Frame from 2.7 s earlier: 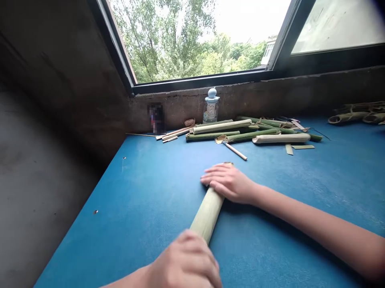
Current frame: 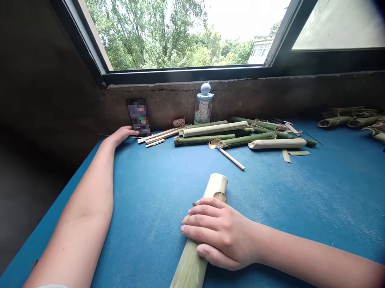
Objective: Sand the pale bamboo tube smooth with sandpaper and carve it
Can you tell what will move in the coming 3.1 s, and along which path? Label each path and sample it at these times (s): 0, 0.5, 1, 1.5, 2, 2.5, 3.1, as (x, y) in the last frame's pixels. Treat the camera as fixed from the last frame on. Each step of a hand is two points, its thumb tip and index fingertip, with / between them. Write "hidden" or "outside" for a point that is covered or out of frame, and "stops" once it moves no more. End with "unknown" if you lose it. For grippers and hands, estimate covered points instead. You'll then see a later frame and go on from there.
pale bamboo tube: (198, 244) (197, 243) (197, 244) (198, 245) (193, 242) (197, 230) (201, 223)
left hand: (140, 133)/(139, 132) (135, 116)/(139, 120) (128, 107)/(134, 114) (142, 136)/(141, 128) (146, 134)/(138, 124) (145, 129)/(141, 125) (137, 130)/(139, 128)
right hand: (198, 253)/(181, 235) (198, 237)/(184, 226) (199, 237)/(184, 227) (197, 253)/(181, 238) (197, 225)/(184, 219) (201, 211)/(190, 208) (205, 203)/(194, 201)

